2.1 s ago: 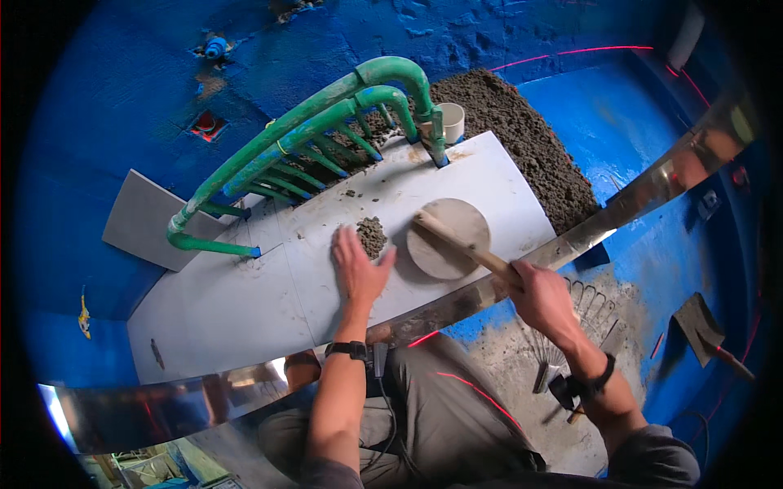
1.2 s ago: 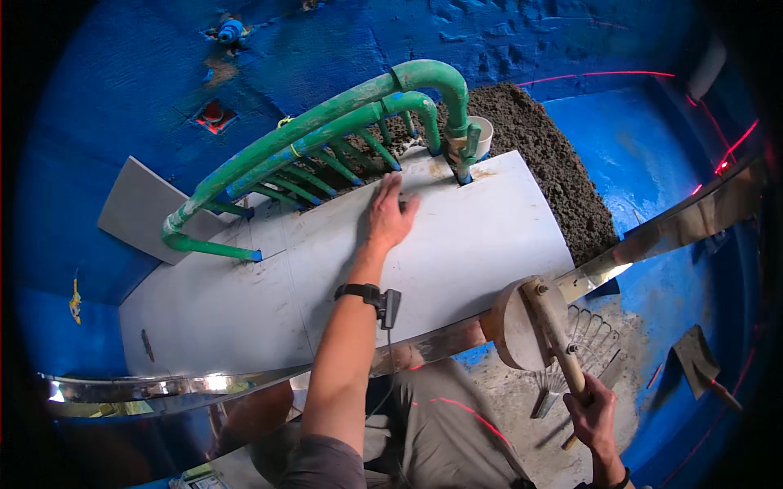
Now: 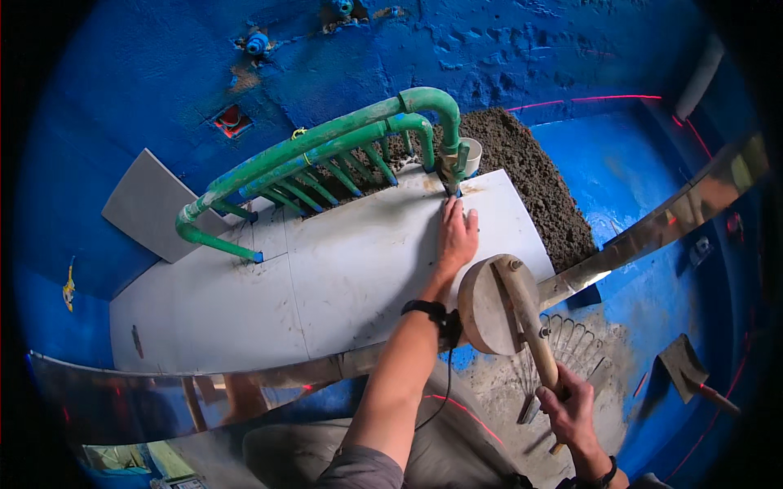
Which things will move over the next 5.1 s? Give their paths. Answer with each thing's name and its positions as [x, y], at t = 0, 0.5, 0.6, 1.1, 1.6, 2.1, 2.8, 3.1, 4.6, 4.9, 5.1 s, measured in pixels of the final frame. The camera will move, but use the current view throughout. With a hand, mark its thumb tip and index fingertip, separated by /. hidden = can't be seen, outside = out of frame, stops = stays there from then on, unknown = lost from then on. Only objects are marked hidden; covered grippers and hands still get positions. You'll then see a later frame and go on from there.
round tile tamper with wooden handle: [511, 313] [385, 273] [378, 272] [373, 281] stops
left hand: [472, 211]/[459, 199] [342, 302]/[338, 318] [353, 318]/[346, 335] [344, 330]/[339, 337] [347, 328]/[341, 337] [354, 336]/[347, 338] [351, 346]/[348, 347] [360, 352]/[356, 353] [385, 355]/[378, 354] [378, 361]/[368, 355] [377, 365]/[369, 356]
right hand: [541, 393]/[546, 368] [411, 347]/[414, 308] [391, 340]/[399, 305] [421, 259]/[428, 240] [483, 208]/[484, 206] [496, 204]/[485, 183] [502, 158]/[495, 148] [497, 157]/[494, 146] [478, 202]/[474, 200] [484, 194]/[485, 195] [484, 195]/[485, 195]

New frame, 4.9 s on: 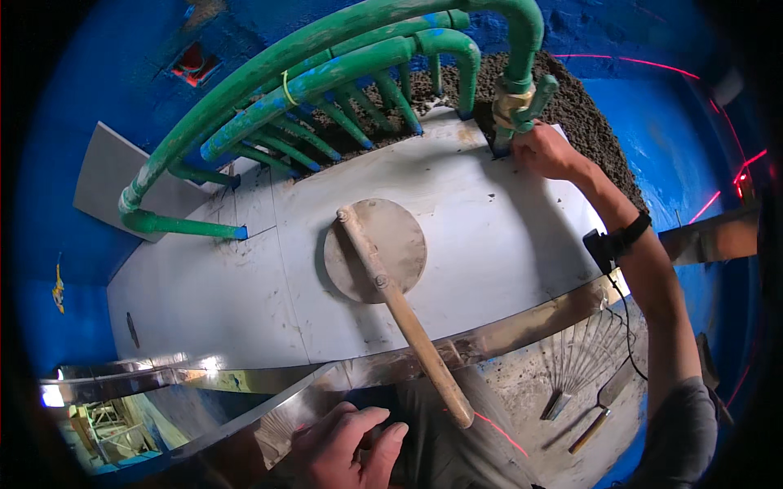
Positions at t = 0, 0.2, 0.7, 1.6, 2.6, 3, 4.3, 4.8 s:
left hand: [398, 423]/[383, 414] [396, 428]/[384, 415] [391, 432]/[376, 419] [390, 431]/[375, 417] [395, 427]/[384, 410] [389, 442]/[390, 423] [391, 426]/[376, 409] [394, 430]/[380, 413]
right hand: [525, 154]/[527, 155] [526, 155]/[527, 155] [532, 149]/[530, 151] [527, 138]/[505, 122] [508, 104]/[480, 102] [491, 88]/[475, 75] [463, 66]/[460, 52] [489, 57]/[488, 46]

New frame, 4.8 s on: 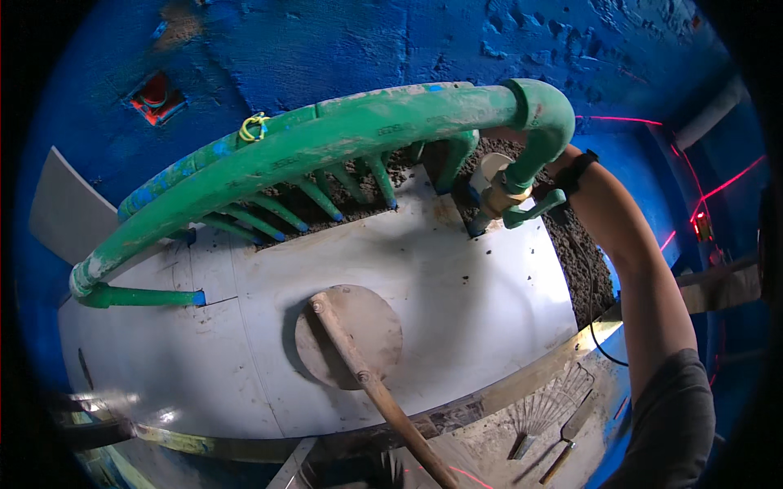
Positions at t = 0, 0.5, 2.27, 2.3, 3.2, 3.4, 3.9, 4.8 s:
right hand: [471, 126]/[471, 113] [505, 123]/[505, 112] [568, 230]/[568, 218] [561, 251]/[562, 240] [399, 178]/[391, 155] [394, 174]/[391, 168] [397, 175]/[392, 172] [517, 240]/[518, 232]

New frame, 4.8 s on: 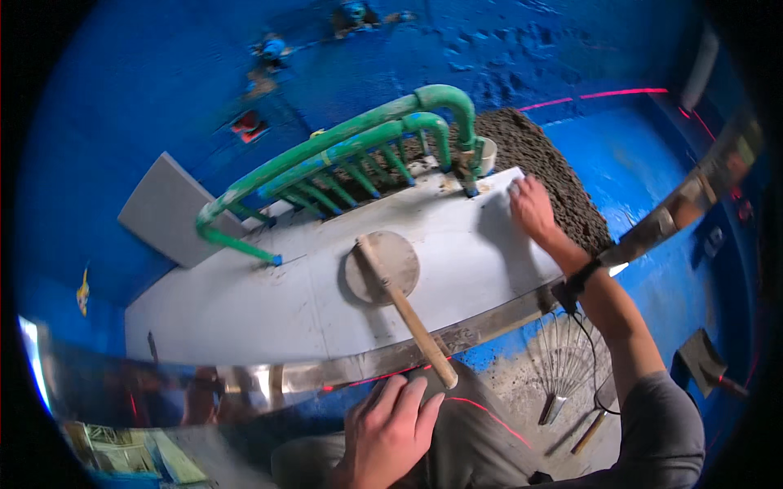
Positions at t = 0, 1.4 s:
left hand: [442, 395]/[428, 385] outside
right hand: [512, 201]/[512, 195] outside/[331, 488]

